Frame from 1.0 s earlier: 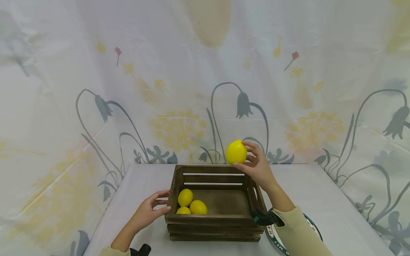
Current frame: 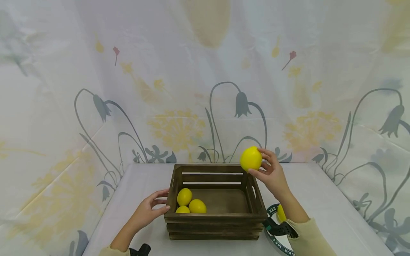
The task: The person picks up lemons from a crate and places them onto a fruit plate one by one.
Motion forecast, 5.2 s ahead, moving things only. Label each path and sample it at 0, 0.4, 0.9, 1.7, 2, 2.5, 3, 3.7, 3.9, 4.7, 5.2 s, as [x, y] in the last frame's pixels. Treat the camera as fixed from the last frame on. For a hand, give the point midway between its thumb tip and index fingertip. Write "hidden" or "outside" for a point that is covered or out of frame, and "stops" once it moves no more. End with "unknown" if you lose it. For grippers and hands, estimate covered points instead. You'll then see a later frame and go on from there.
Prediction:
yellow lemon: [251, 159] [258, 163] [265, 170] [275, 177] [276, 181] [281, 187] [286, 195] [292, 202] [294, 204] [304, 213] [301, 218]
right hand: [255, 160] [261, 163] [268, 169] [277, 176] [279, 179] [283, 184] [287, 190] [293, 198] [295, 200] [304, 207] [298, 213]

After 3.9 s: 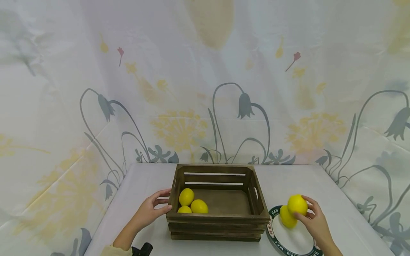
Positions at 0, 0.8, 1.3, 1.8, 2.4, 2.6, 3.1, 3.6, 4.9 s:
yellow lemon: [297, 206] [307, 215] [303, 221] stops
right hand: [298, 202] [307, 210] [301, 215] [302, 215] [308, 209] [308, 206] [306, 197] [300, 185] [280, 166]

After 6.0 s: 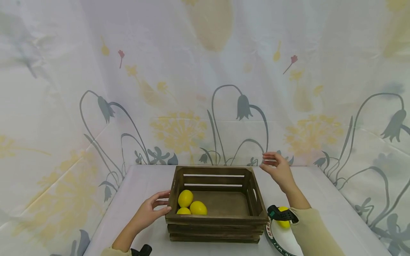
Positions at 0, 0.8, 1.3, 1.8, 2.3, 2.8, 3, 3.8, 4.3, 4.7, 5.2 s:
yellow lemon: [199, 208] [199, 208] [199, 208] [199, 208] [199, 208] [199, 208] [199, 208] [202, 208] [207, 203] [200, 194] [195, 183]
right hand: [262, 159] [245, 158] [234, 158] [222, 166] [212, 174] [203, 187] [201, 193] [200, 208] [204, 202] [198, 191] [195, 180]

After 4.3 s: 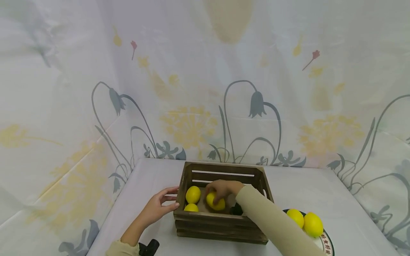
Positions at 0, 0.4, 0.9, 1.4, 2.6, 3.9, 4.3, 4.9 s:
yellow lemon: [215, 201] [208, 191] [205, 181] [206, 169] [229, 155] [252, 163] [259, 168] [267, 176]
right hand: [211, 199] [206, 188] [204, 177] [206, 164] [232, 150] [256, 158] [262, 164] [270, 170]

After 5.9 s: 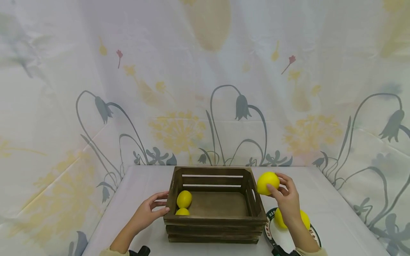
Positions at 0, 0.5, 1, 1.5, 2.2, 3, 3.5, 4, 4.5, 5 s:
yellow lemon: [268, 183] [273, 189] [276, 196] [275, 203] [274, 215] [274, 226] [276, 230] stops
right hand: [272, 178] [277, 183] [279, 189] [278, 195] [276, 207] [273, 218] [276, 222] [284, 218] [288, 209] [287, 200]

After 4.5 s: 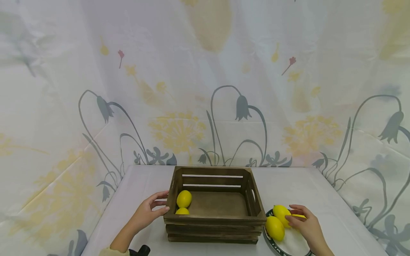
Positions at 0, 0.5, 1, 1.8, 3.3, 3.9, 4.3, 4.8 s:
right hand: [288, 209] [287, 200] [284, 192] [279, 182] [262, 166] [253, 161] [247, 160] [238, 160]

